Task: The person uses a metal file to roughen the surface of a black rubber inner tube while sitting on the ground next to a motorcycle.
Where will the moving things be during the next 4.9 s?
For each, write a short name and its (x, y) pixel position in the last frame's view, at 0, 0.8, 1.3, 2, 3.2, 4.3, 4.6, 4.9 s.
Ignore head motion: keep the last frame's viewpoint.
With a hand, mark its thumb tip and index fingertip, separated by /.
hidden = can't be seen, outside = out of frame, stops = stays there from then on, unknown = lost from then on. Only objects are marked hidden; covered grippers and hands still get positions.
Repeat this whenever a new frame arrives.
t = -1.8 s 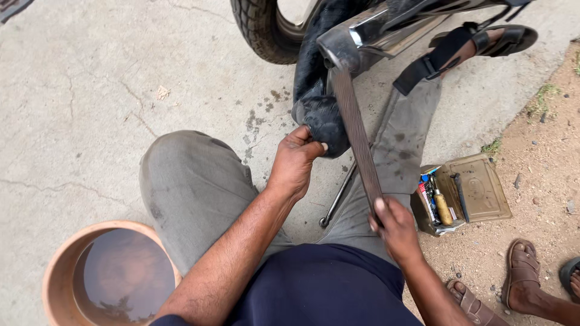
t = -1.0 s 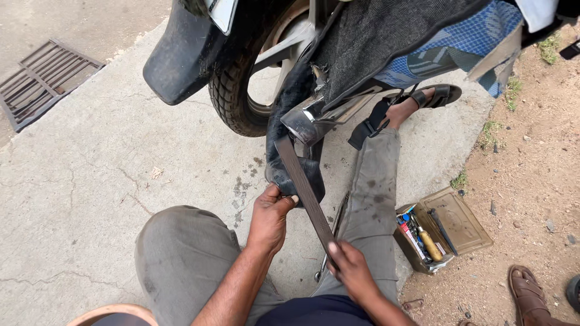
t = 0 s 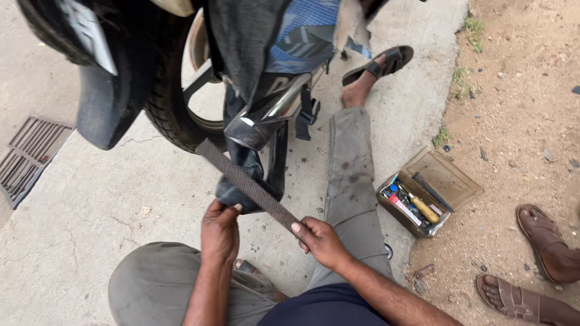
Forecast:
flat metal file: (250, 187) (267, 194) (298, 198) (296, 214) (285, 203) (295, 208) (250, 136) (289, 204)
black rubber inner tube: (243, 177) (242, 180) (227, 181) (227, 175) stops
left hand: (238, 208)/(236, 192) (247, 205)/(245, 189) (238, 205)/(235, 191) (242, 201)/(240, 193) (253, 197)/(252, 190) (253, 203)/(249, 188) stops
right hand: (293, 226)/(299, 240) (306, 230)/(306, 242) (338, 238)/(342, 251) (326, 243)/(329, 259) (316, 247)/(317, 259) (322, 243)/(324, 258) (284, 192)/(287, 210) (316, 249)/(318, 263)

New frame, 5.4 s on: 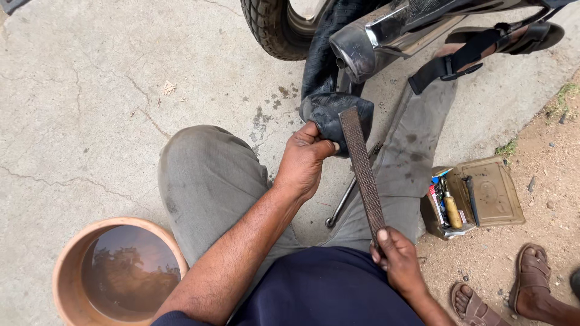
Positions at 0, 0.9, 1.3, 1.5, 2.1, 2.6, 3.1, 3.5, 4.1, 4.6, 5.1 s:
flat metal file: (363, 176) (355, 73) (343, 102) (350, 83) (367, 88) (354, 61) (344, 75) (349, 161) (342, 142) (337, 163) (316, 99)
black rubber inner tube: (327, 109) (320, 108) (319, 104) (324, 107) (329, 111) (321, 108) (320, 107) (319, 106) (316, 101) (330, 104) (334, 113)
left hand: (336, 147)/(339, 130) (336, 144)/(334, 137) (336, 141)/(333, 136) (337, 144)/(337, 133) (333, 147)/(334, 136) (331, 146)/(331, 142) (330, 144)/(332, 136) (328, 147)/(332, 132) (326, 141)/(326, 133) (319, 141)/(328, 118) (308, 145)/(318, 119)
right hand: (380, 228)/(374, 243) (363, 145)/(356, 161) (351, 178)/(345, 193) (362, 156)/(358, 174) (375, 166)/(366, 181) (360, 141)/(351, 158) (351, 149)/(344, 166) (365, 216)/(360, 230) (359, 203)/(352, 214) (361, 210)/(357, 224) (341, 164)/(337, 183)

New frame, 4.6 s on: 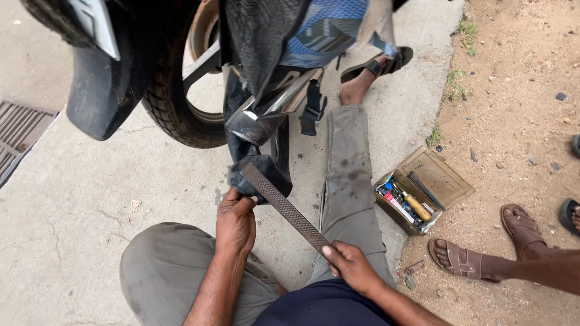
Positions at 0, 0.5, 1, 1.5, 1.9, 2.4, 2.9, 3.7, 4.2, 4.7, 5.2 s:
flat metal file: (288, 210) (241, 168) (247, 177) (221, 194) (254, 156) (287, 182) (241, 143) (296, 198) (278, 166) (264, 135) (254, 133)
black rubber inner tube: (252, 168) (260, 173) (258, 172) (246, 172) (229, 171) (236, 165) (240, 166) (237, 168) (239, 168) stops
left hand: (255, 200)/(255, 178) (247, 207)/(249, 182) (233, 188)/(247, 183) (234, 197)/(242, 199) (219, 189)/(232, 192) (253, 196)/(246, 182) (256, 194)/(253, 186) (254, 193)/(249, 185) (256, 189)/(249, 182) (262, 192)/(257, 184) (263, 191)/(260, 187)
right hand: (323, 244)/(327, 258) (284, 211)/(291, 228) (289, 217)/(295, 233) (277, 186)/(288, 183) (302, 172)/(309, 180) (327, 224)/(329, 235) (284, 194)/(288, 208) (331, 237)/(334, 250) (314, 213)/(317, 226) (298, 192)/(300, 205) (287, 190)/(289, 204)

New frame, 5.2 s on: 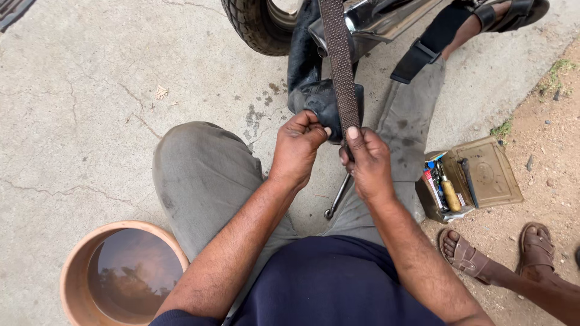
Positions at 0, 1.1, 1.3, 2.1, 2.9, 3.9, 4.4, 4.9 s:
flat metal file: (340, 60) (323, 57) (341, 128) (334, 150) (327, 54) (327, 104) (343, 151) (354, 167)
black rubber inner tube: (316, 98) (309, 98) (317, 106) (307, 97) (309, 104) (305, 93) (309, 98) (314, 100)
left hand: (329, 132)/(327, 127) (326, 129)/(320, 130) (325, 140)/(321, 127) (321, 133)/(323, 126) (319, 139)/(315, 141) (319, 130)/(320, 125) (321, 135)/(321, 126) (320, 141)/(322, 126)
right hand: (354, 140)/(347, 156) (343, 139)/(338, 153) (369, 184)/(366, 198) (356, 199)/(353, 213) (345, 138)/(340, 155) (348, 169)/(344, 184) (364, 203)/(360, 216) (376, 208)/(373, 222)

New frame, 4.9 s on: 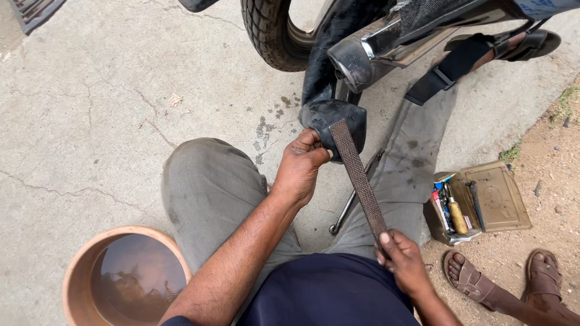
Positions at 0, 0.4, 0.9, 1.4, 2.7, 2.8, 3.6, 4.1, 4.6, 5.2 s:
flat metal file: (361, 182) (349, 84) (363, 129) (349, 73) (338, 142) (334, 143) (338, 140) (341, 141) (341, 143) (334, 148)
black rubber inner tube: (325, 115) (324, 119) (325, 118) (318, 112) (319, 125) (320, 124) (323, 125) (322, 124) (324, 123) (319, 125)
left hand: (329, 156)/(333, 141) (330, 155)/(334, 141) (314, 126)/(324, 137) (306, 122)/(315, 130) (301, 128)/(309, 143) (302, 129)/(309, 144) (323, 163)/(318, 132) (321, 160)/(317, 142) (318, 157)/(317, 139) (319, 158)/(319, 136)
right hand: (382, 225)/(378, 238) (369, 157)/(362, 173) (362, 193)/(370, 199) (344, 140)/(348, 130) (367, 196)/(363, 203) (359, 196)/(356, 206) (362, 193)/(352, 197) (366, 198)/(362, 181) (362, 201)/(362, 178) (359, 199)/(351, 209)

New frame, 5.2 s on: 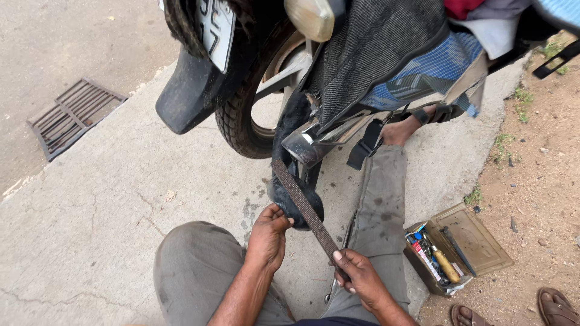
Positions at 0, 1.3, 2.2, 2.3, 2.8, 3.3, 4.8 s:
flat metal file: (307, 210) (287, 188) (316, 234) (312, 237) (317, 236) (308, 218) (286, 147)
right hand: (337, 254)/(333, 265) (315, 237)/(315, 252) (346, 273)/(342, 283) (336, 268)/(333, 279) (344, 264)/(346, 278) (341, 258)/(342, 273) (312, 207)/(311, 221)

